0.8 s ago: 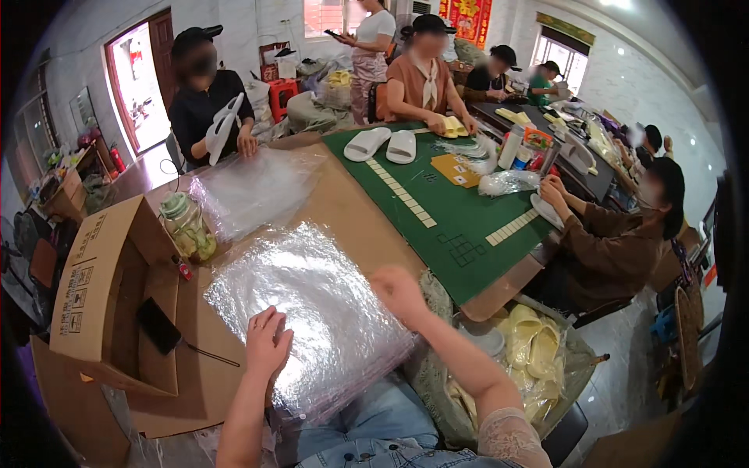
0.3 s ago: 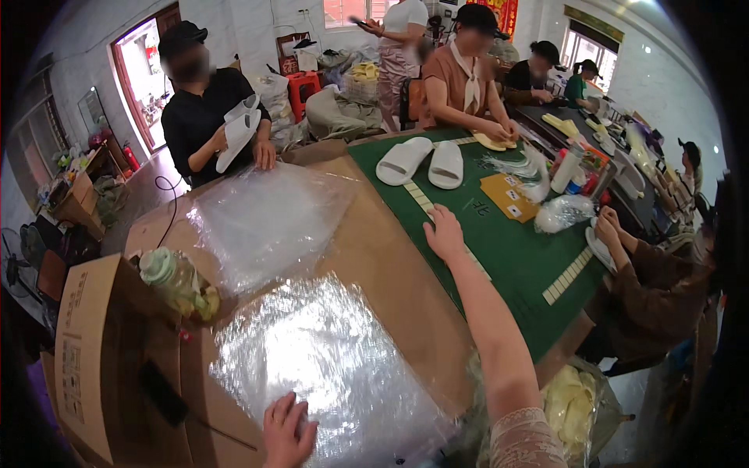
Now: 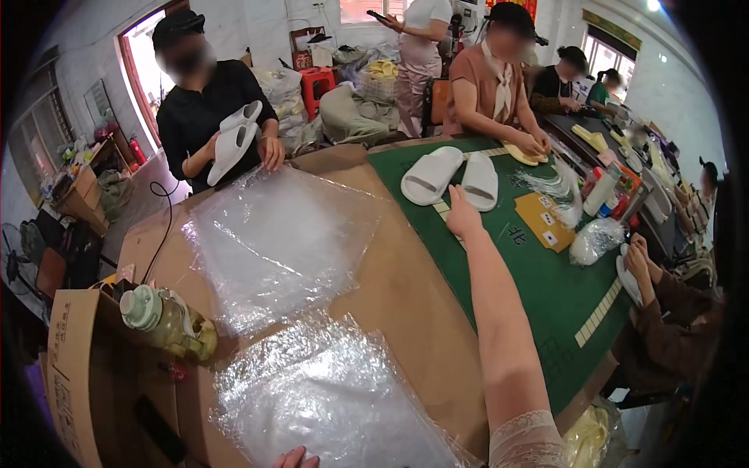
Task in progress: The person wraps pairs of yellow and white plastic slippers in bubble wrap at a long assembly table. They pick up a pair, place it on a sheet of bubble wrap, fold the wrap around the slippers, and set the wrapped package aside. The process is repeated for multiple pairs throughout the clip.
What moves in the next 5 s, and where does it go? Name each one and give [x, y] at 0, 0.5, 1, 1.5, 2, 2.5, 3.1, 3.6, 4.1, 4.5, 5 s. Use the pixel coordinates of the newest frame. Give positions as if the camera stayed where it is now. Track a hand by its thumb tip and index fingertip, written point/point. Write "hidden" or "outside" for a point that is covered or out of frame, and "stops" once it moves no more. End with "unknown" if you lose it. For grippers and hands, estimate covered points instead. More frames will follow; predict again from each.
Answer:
pair of white slippers: [453, 178] [453, 178] [453, 178] [477, 248] [466, 369] [507, 375] [510, 366] [510, 394] [498, 406] [546, 421] outside
left hand: outside/[314, 458] [322, 466]/[312, 449] outside/[313, 460] outside/[321, 453] outside/[324, 451] [332, 465]/[323, 446] [329, 458]/[320, 443] [347, 462]/[340, 449] outside/[378, 465] outside/[375, 461] outside
right hand: [450, 211]/[451, 188] [477, 257]/[476, 243] [458, 215]/[452, 184] [485, 311]/[486, 307] [492, 342]/[481, 323] [513, 363]/[521, 344] [495, 352]/[516, 335] [504, 370]/[519, 367] [493, 385]/[504, 380] [555, 405]/[558, 394] outside/[522, 452]

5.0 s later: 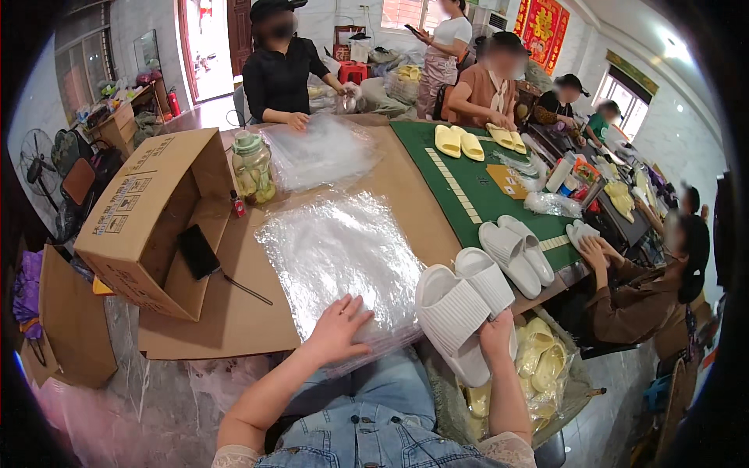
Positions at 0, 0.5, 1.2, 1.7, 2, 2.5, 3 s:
pair of white slippers: [467, 309] [469, 310] [466, 309] [500, 297] [499, 298] [489, 299] [487, 300]
left hand: [369, 345]/[369, 313] [367, 331]/[365, 304] [324, 280]/[339, 282] [386, 341]/[375, 296] [372, 356]/[380, 309] [366, 327]/[367, 310] [367, 322]/[366, 307]
right hand: [474, 312]/[480, 293] [481, 312]/[483, 296] [474, 312]/[479, 298] [512, 303]/[515, 295] [509, 302]/[514, 293] [498, 304]/[504, 295] [498, 303]/[502, 296]

